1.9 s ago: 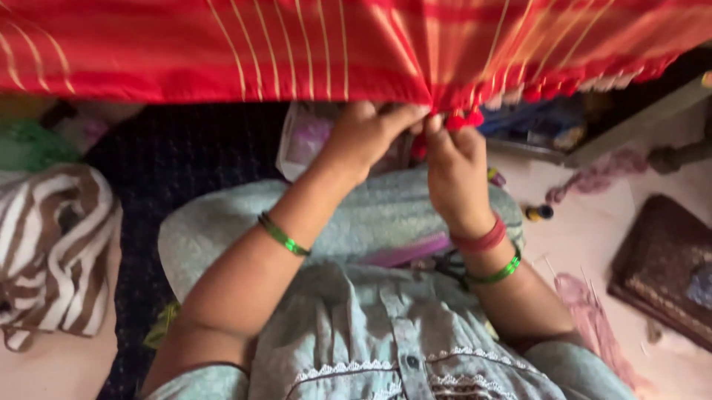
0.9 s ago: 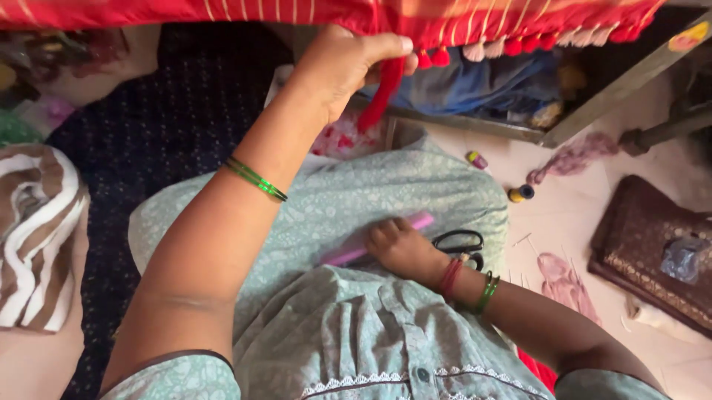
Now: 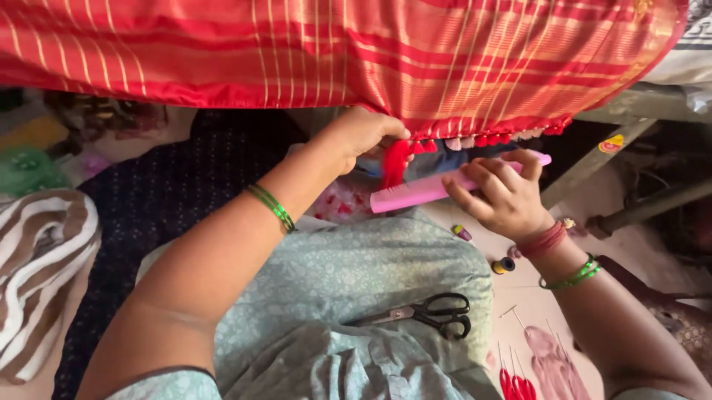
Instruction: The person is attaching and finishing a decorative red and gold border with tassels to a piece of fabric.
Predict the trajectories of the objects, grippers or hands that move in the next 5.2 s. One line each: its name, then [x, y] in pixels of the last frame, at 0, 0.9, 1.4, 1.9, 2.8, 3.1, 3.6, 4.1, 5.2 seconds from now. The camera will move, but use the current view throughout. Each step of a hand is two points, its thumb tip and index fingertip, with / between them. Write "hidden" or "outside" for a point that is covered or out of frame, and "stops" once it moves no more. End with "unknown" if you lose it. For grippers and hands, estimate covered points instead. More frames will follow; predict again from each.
pink comb: [456, 183] [458, 162] [457, 198] [396, 302] stops
red thread bundle: [394, 164] [389, 157] [394, 175] [398, 198] [398, 192] [416, 155] [392, 194] [411, 194] [396, 177]
left hand: [405, 129]/[408, 136] [403, 132]/[404, 138] [403, 134]/[406, 144] [406, 166]/[416, 172] [417, 155]/[412, 156] [415, 161]/[410, 160] [411, 146]/[404, 163] [411, 147]/[416, 151] [395, 161]/[409, 165]
right hand: [461, 183]/[442, 181] [459, 171]/[443, 159] [453, 208]/[444, 196] [428, 167]/[416, 161] [438, 149]/[432, 144] [442, 138]/[423, 133] [414, 165]/[404, 177] [417, 187]/[404, 196] [406, 185]/[388, 187]

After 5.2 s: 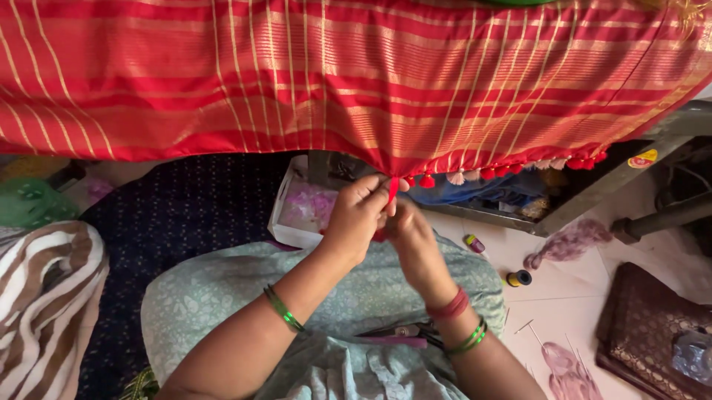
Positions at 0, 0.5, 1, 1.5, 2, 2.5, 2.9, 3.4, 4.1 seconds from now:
black-handled scissors: [423, 330] [423, 330] [423, 330] [423, 330] [473, 344] [536, 254] [532, 236] [526, 247] [420, 331]
red thread bundle: [389, 202] [392, 217] [388, 219] [391, 198] [354, 217] [343, 218] [335, 217] [339, 218] [382, 203]
left hand: [389, 185]/[403, 189] [393, 180]/[395, 180] [401, 170]/[398, 184] [398, 167]/[388, 181] [406, 171]/[410, 160] [409, 182]/[408, 182] [411, 185]/[409, 188] [408, 184]/[407, 187] [396, 182]/[392, 193]
right hand: [400, 211]/[382, 212] [406, 184]/[392, 189] [441, 200]/[424, 193] [421, 297]/[417, 295] [513, 364]/[492, 340] [584, 306]/[566, 270] [571, 287]/[565, 256] [564, 296]/[563, 259] [439, 298]/[425, 273]

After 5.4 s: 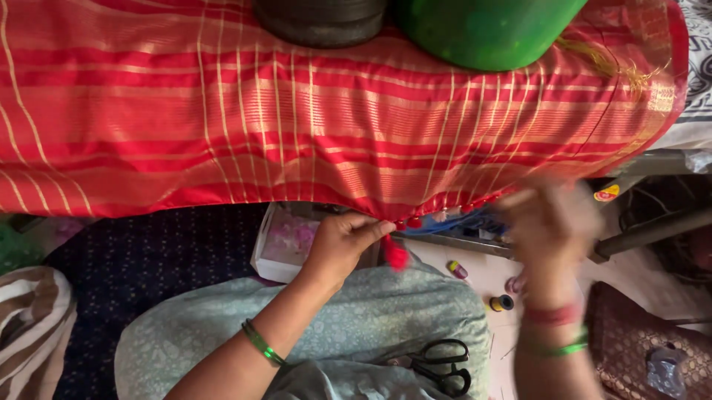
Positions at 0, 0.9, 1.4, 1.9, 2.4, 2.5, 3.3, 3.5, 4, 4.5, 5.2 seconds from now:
red thread bundle: [394, 251] [384, 234] [376, 261] [388, 231] [377, 226] [383, 231] [374, 248] [365, 260] [358, 257] [363, 248] [371, 236]
gold thread strand: hidden hidden [603, 199] [397, 260] [377, 245] [378, 256] [386, 244] [385, 263] [379, 218] [384, 231] [390, 247]
left hand: [390, 226]/[391, 227] [387, 226]/[389, 224] [389, 225]/[389, 229] [384, 221]/[390, 226] [369, 212]/[378, 214] [379, 215]/[386, 220] [387, 222]/[393, 227] [387, 217]/[384, 223] [386, 227]/[385, 230] [377, 226]/[377, 216] [385, 231]/[383, 225]
right hand: [520, 189]/[522, 181] [611, 23]/[591, 21] [583, 161]/[568, 163] [396, 281]/[396, 275] [654, 271]/[631, 273] [504, 261]/[502, 263] [382, 268]/[395, 241] [399, 269]/[397, 259] [385, 210]/[372, 205] [384, 195]/[383, 194] [416, 257]/[404, 252]

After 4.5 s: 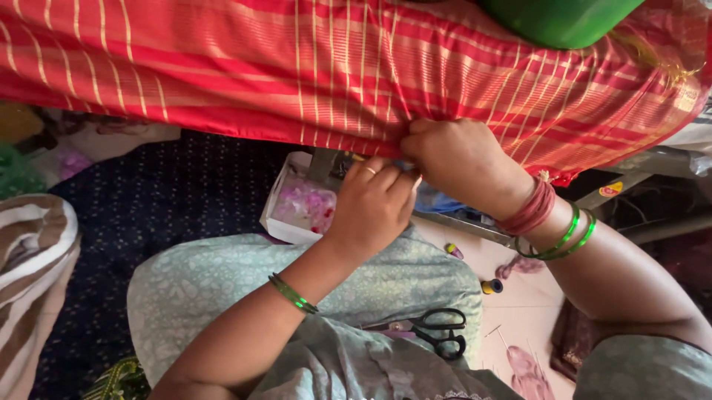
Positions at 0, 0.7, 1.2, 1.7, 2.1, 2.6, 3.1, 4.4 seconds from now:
red thread bundle: [390, 208] [399, 198] [409, 180] [390, 218] [391, 218] [393, 217] [394, 206] [388, 200]
gold thread strand: [416, 190] [418, 208] [420, 203] [422, 198] [419, 193] [414, 187] [410, 181] [416, 185]
left hand: [412, 185]/[414, 174] [412, 194]/[410, 189] [412, 183]/[413, 175] [407, 195]/[409, 188] [413, 185]/[409, 180] [410, 192]/[407, 188] [389, 170]/[387, 174] [414, 199]/[413, 191]
right hand: [421, 156]/[419, 155] [446, 219]/[436, 212] [421, 170]/[415, 164] [452, 213]/[437, 202] [419, 163]/[413, 160] [425, 186]/[427, 185] [417, 185]/[417, 186] [439, 195]/[428, 180]

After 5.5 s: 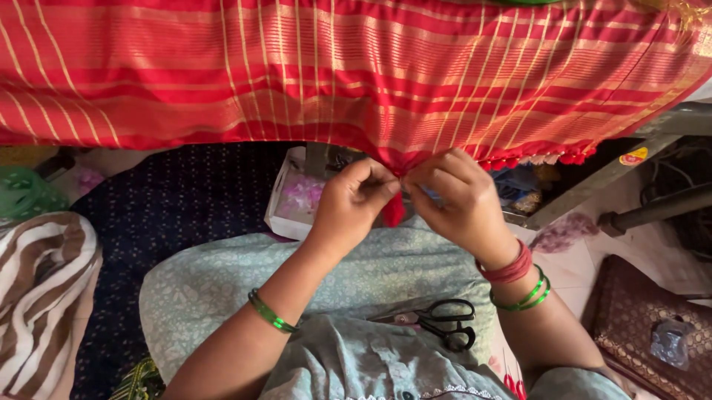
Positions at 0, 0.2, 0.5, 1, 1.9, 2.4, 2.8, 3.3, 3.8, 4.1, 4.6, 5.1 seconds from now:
red thread bundle: [393, 207] [395, 208] [400, 189] [397, 186] [397, 200] [397, 200] [397, 200] [372, 189] [388, 211] [380, 197] [394, 219] [401, 206]
gold thread strand: [400, 180] [402, 182] [401, 183] [399, 184] [412, 182] [405, 173] [405, 175] [407, 174] [390, 163] [401, 173] [420, 184] [407, 185]
left hand: [398, 186]/[394, 186] [396, 187]/[393, 186] [396, 202]/[394, 199] [403, 202]/[398, 192] [391, 183]/[402, 166] [396, 172]/[386, 171] [389, 173]/[381, 178] [402, 187]/[400, 178] [391, 180]/[388, 180] [398, 184]/[391, 177] [409, 190]/[404, 186] [391, 175]/[384, 176]
right hand: [411, 183]/[411, 175] [426, 170]/[426, 163] [417, 165]/[417, 162] [410, 190]/[410, 187] [422, 191]/[425, 183] [431, 182]/[417, 174] [437, 185]/[418, 176] [420, 184]/[417, 176] [410, 183]/[398, 169] [413, 178]/[409, 166] [445, 173]/[451, 165] [431, 185]/[439, 186]

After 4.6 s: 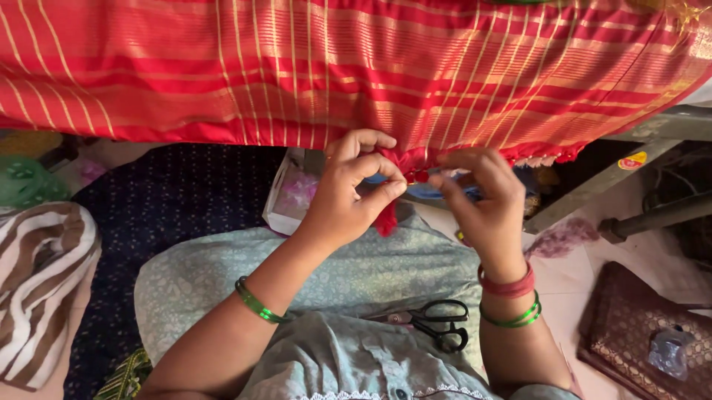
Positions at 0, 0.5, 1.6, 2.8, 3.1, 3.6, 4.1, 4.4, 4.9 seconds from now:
black-handled scissors: [416, 318] [416, 318] [416, 318] [444, 333] [474, 347] [466, 242] [499, 238] [515, 222] [482, 183]
red thread bundle: [386, 213] [393, 201] [383, 189] [376, 184] [378, 202] [381, 206] [372, 184] [382, 186] [384, 194]
gold thread strand: [414, 181] [402, 182] [386, 158] [391, 149] [390, 162] [390, 162] hidden hidden hidden
left hand: [403, 187]/[398, 182] [385, 172]/[379, 173] [387, 165]/[385, 164] [393, 149]/[387, 153] [382, 164]/[373, 168] [380, 167]/[373, 170] [394, 140]/[393, 142] [398, 158]/[402, 155] [394, 165]/[404, 168]
right hand: [439, 170]/[445, 162] [426, 182]/[434, 183] [517, 397]/[522, 384] [477, 367]/[462, 336] [493, 381]/[481, 358] [487, 288]/[489, 285] [517, 280]/[512, 271] [519, 267]/[528, 246] [494, 229]/[518, 196]

